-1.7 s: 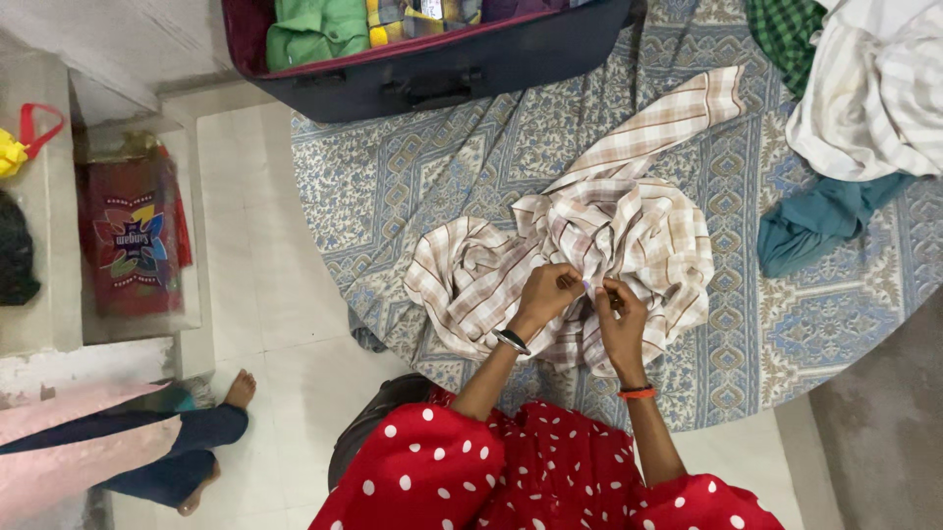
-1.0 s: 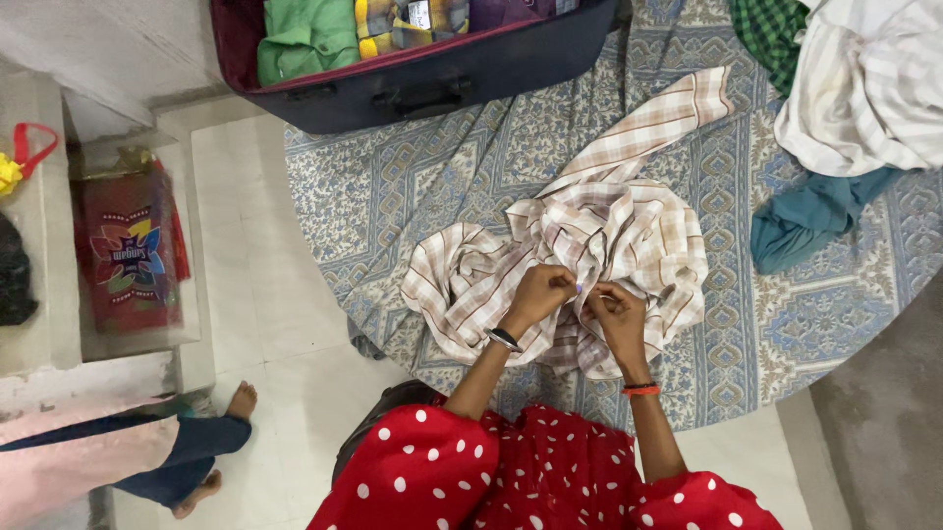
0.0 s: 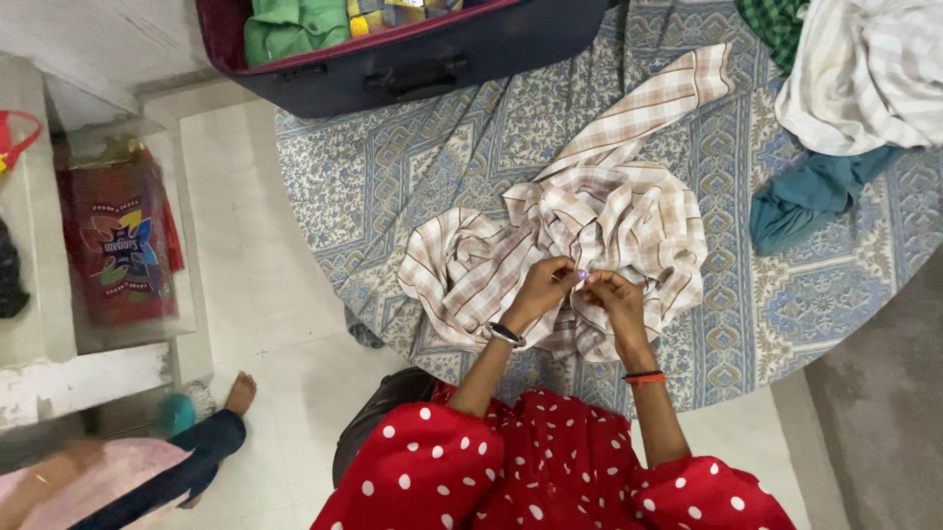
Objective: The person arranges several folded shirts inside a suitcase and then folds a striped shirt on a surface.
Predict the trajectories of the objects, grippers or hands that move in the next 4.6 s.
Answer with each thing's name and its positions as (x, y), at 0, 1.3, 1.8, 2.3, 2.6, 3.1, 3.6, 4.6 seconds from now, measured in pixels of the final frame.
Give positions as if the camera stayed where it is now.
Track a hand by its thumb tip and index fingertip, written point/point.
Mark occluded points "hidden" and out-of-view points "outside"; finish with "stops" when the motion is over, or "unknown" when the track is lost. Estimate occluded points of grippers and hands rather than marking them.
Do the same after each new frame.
left hand: (580, 273)/(577, 275) (564, 281)/(548, 289) (563, 291)/(553, 294) (563, 293)/(551, 294) (560, 291)/(552, 294) (572, 290)/(554, 303) (570, 285)/(558, 294) (552, 321)/(532, 289)
right hand: (593, 282)/(587, 280) (578, 282)/(578, 279) (574, 292)/(576, 292) (579, 295)/(574, 290) (577, 297)/(572, 292) (573, 296)/(576, 294) (585, 294)/(579, 291) (569, 299)/(572, 299)

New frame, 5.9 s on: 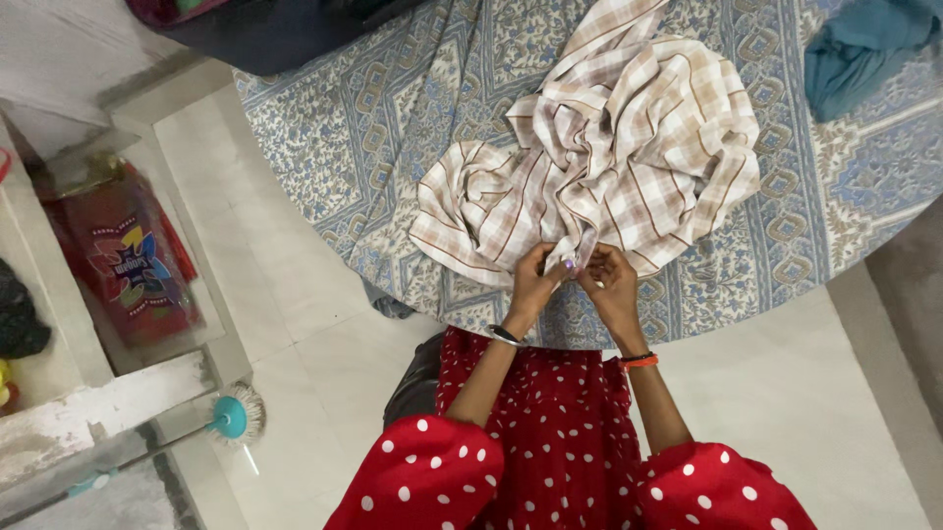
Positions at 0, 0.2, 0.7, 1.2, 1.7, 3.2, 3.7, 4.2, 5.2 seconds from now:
white and beige plaid shirt: (604, 159) (604, 155) (600, 157) (597, 162) (601, 161) (570, 182) (573, 168) (591, 165) (599, 166)
left hand: (570, 263)/(566, 250) (573, 262)/(566, 246) (580, 269)/(576, 254) (578, 272)/(574, 254) (580, 264)/(562, 276) (542, 235)/(535, 209) (535, 163)/(524, 145) (537, 206)/(538, 181) (530, 187)/(523, 175)
right hand: (578, 270)/(583, 252) (583, 266)/(590, 256) (596, 275)/(602, 257) (587, 272)/(598, 266) (590, 277)/(602, 274) (609, 171)/(616, 167) (591, 60)/(605, 31) (560, 219)/(570, 203) (546, 197)/(562, 178)

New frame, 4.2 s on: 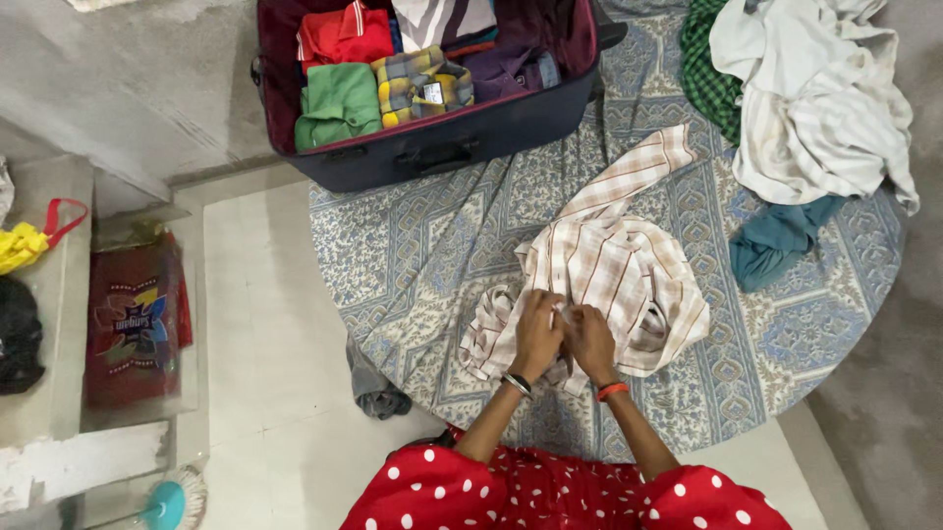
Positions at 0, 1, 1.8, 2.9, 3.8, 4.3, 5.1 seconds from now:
left hand: (552, 310)/(556, 292) (544, 295)/(540, 285) (578, 306)/(579, 296) (574, 321)/(580, 311) (590, 319)/(586, 318) (586, 316)/(585, 319) (588, 325)/(581, 314)
right hand: (565, 324)/(574, 313) (556, 304)/(570, 292) (599, 304)/(601, 297) (598, 326)/(595, 320) (591, 327)/(595, 325) (597, 327)/(597, 326) (627, 308)/(621, 310)

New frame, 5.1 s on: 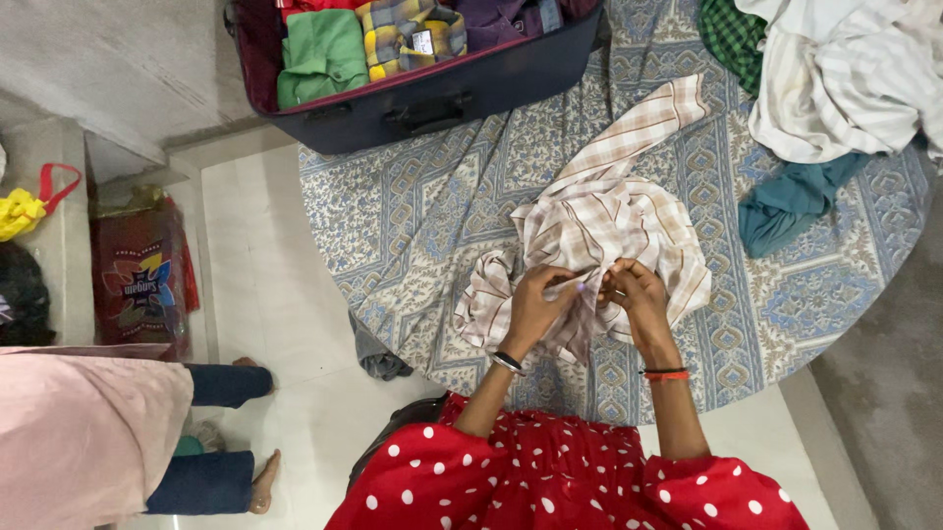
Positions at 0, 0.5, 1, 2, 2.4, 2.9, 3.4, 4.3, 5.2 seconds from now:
left hand: (576, 287)/(569, 276) (540, 270)/(533, 246) (557, 291)/(556, 277) (557, 292)/(557, 288) (568, 310)/(568, 300) (574, 312)/(574, 305) stops
right hand: (617, 269)/(611, 271) (612, 269)/(614, 258) (580, 290)/(585, 281) (587, 295)/(585, 299) (592, 308)/(591, 301) (585, 318)/(593, 309) (587, 325)/(585, 313) (575, 321)/(582, 315) (606, 307)/(603, 311)

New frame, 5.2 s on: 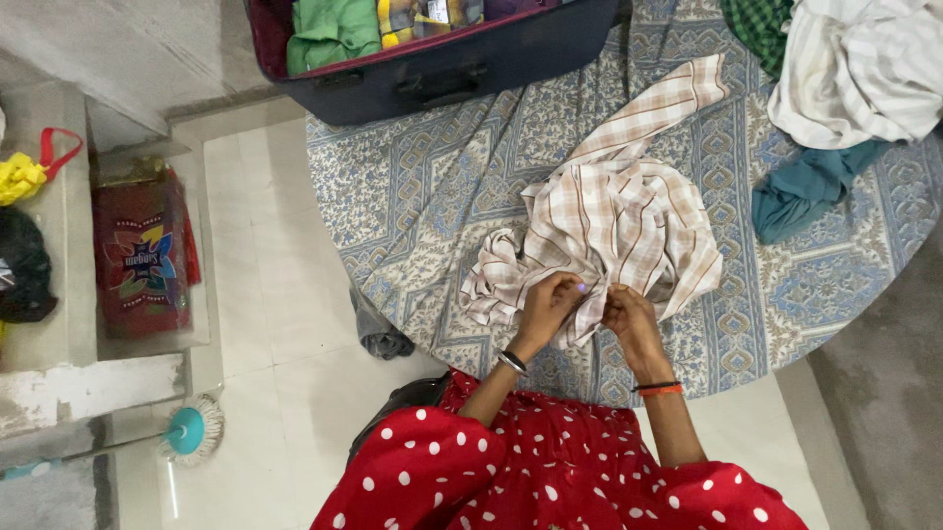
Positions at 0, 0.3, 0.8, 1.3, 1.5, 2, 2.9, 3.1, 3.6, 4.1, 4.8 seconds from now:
white and beige plaid shirt: (604, 241) (608, 239) (611, 242) (610, 245) (610, 237) (605, 229) (595, 223) (592, 230) (601, 225) (602, 198) (599, 231)
left hand: (583, 293)/(582, 284) (585, 312)/(589, 300) (604, 311)/(599, 284) (601, 286)/(598, 254) (592, 283)/(597, 267) (570, 227)/(569, 188) (534, 206)/(538, 175) (539, 188)/(542, 165) (540, 188)/(532, 178) (461, 139)/(445, 139) (538, 196)/(548, 175)
right hand: (613, 289)/(610, 292) (629, 263)/(625, 266) (633, 296)/(639, 273) (644, 308)/(643, 291) (646, 293)/(648, 276) (630, 236)/(622, 226) (648, 192)/(655, 170) (650, 202)/(651, 192) (690, 179)/(694, 174) (811, 152)/(804, 164) (671, 201)/(681, 180)

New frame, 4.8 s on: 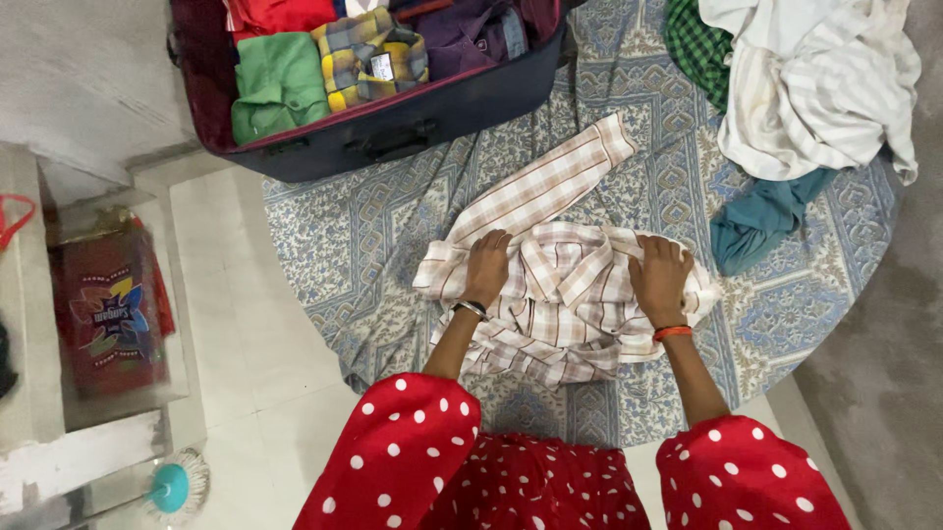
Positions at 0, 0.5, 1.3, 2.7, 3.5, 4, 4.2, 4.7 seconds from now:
white and beige plaid shirt: (563, 291) (561, 286) (547, 296) (576, 206) (554, 238) (510, 246) (510, 246) (510, 256)
left hand: (501, 256)/(509, 235) (499, 248)/(497, 242) (437, 239)/(435, 234) (448, 128)/(474, 132) (472, 294)/(487, 288) (460, 323)/(497, 330) (480, 341)/(491, 330) (429, 321)/(434, 302)
right hand: (632, 260)/(640, 239) (658, 246)/(660, 246) (665, 255)/(667, 244) (554, 275)/(545, 289) (653, 330)/(655, 311) (489, 369)/(490, 347) (488, 398)/(486, 373) (518, 373)/(516, 365)

